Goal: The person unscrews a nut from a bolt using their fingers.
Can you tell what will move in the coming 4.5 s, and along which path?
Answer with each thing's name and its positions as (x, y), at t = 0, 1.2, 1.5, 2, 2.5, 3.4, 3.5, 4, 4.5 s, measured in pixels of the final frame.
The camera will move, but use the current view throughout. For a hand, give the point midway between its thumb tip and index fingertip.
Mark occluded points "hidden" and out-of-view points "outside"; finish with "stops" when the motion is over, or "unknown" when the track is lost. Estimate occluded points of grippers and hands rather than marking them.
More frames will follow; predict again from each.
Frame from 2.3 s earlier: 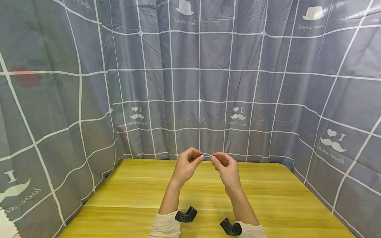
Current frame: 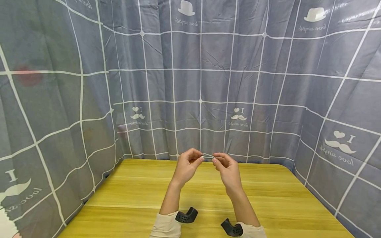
metal bolt: (206, 156) (206, 157) (205, 157) (205, 157) (205, 157) (198, 166) (198, 166) (195, 173) (189, 182)
small metal nut: (214, 157) (213, 159) (213, 159) (212, 160) (214, 159) (219, 167) (225, 168) (236, 175) (236, 183)
left hand: (202, 158) (201, 159) (201, 158) (200, 158) (201, 159) (193, 166) (193, 167) (190, 173) (185, 181)
right hand: (211, 158) (210, 160) (210, 159) (209, 161) (210, 160) (216, 168) (220, 169) (234, 175) (233, 184)

